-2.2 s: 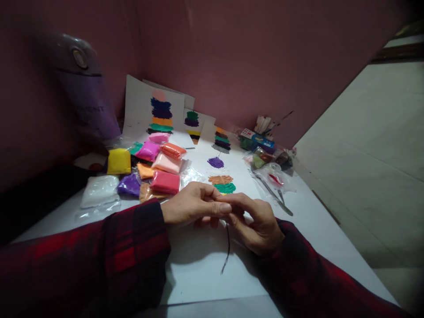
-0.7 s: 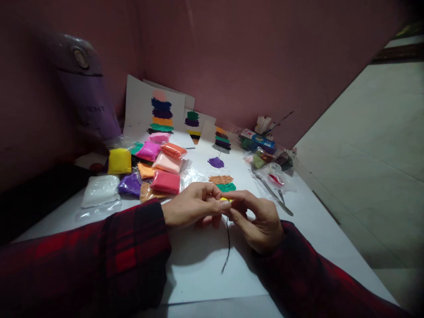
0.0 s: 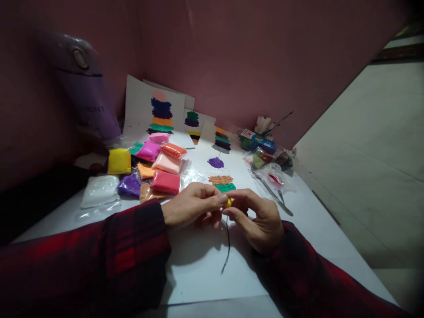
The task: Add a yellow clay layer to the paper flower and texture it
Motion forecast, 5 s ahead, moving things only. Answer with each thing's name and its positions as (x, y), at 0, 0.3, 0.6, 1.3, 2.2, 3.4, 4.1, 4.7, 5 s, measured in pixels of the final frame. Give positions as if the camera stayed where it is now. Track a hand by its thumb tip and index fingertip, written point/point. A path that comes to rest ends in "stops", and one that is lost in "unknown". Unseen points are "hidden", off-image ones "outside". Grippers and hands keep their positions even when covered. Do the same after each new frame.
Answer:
yellow clay piece: (229, 202) (228, 202) (229, 201) (235, 194) (230, 195) stops
left hand: (237, 196)/(221, 212) (238, 195)/(222, 210) (239, 198)/(222, 208) (221, 232)/(220, 237) (255, 251)/(249, 262) (254, 248)/(248, 261) (257, 244)/(250, 258) (260, 235)/(253, 254) (255, 239)/(252, 256)
right hand: (224, 208)/(223, 197) (224, 209)/(222, 196) (224, 208)/(224, 197) (236, 194)/(236, 193) (239, 192)/(229, 183) (241, 198)/(227, 192) (238, 195)/(227, 194) (260, 185)/(257, 181) (286, 167)/(284, 171)

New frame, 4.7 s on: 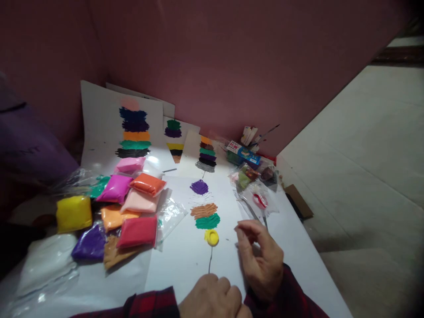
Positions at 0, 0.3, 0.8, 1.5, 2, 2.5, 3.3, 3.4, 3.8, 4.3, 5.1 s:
clear plastic fork: (248, 208) (248, 208) (248, 208) (250, 211) (250, 226) (230, 239) (227, 236) stops
left hand: (243, 290)/(234, 315) (238, 290)/(234, 316) (246, 298)/(232, 316) (247, 299)/(233, 315) (242, 290)/(244, 295) (237, 292)/(233, 302) (240, 294)/(232, 309) (239, 294)/(232, 308) (240, 291)/(234, 308) stops
right hand: (243, 230)/(240, 226) (270, 203)/(268, 204) (254, 213)/(251, 216) (252, 214)/(253, 217) (252, 216)/(257, 223) (228, 221)/(232, 206) (230, 228)/(232, 228) (229, 228)/(229, 226) (227, 230)/(227, 229) (226, 229)/(226, 231) (231, 229)/(225, 233)

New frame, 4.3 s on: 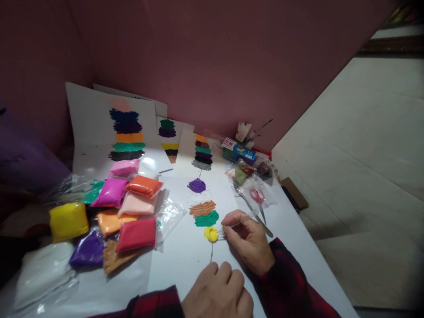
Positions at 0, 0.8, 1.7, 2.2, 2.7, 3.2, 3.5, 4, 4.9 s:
clear plastic fork: (225, 231) (224, 229) (228, 223) (229, 220) (232, 221) (228, 245) (224, 252) (212, 234) (213, 232)
left hand: (242, 284)/(236, 302) (241, 283)/(238, 301) (237, 286)/(235, 301) (240, 282)/(236, 301) (239, 281)/(236, 302) (225, 252)/(227, 243) (214, 247)/(219, 254) (205, 230)/(208, 232) (204, 230)/(208, 238)
right hand: (225, 225)/(225, 226) (230, 225)/(224, 229) (229, 219)/(225, 222) (229, 216)/(226, 219) (229, 211)/(232, 211) (229, 242)/(227, 241) (230, 242)/(225, 234) (227, 215)/(225, 214) (223, 220)/(220, 222)

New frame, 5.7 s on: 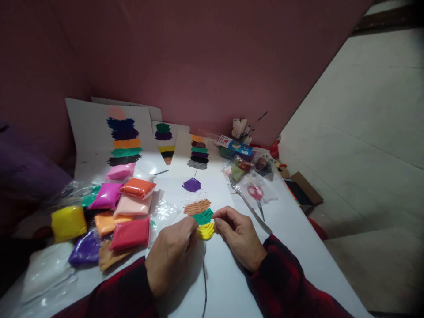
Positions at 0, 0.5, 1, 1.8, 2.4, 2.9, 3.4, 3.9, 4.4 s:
clear plastic fork: (193, 227) (188, 228) (180, 226) (196, 225) (195, 223) (191, 223) (186, 224) (183, 224) (189, 227)
left hand: (189, 232)/(193, 242) (186, 229)/(191, 239) (185, 227)/(189, 233) (198, 227)/(204, 227) (198, 226)/(201, 232) (195, 226)/(197, 232) (191, 226)/(193, 234) (188, 225)/(192, 226) (193, 228)/(198, 233)

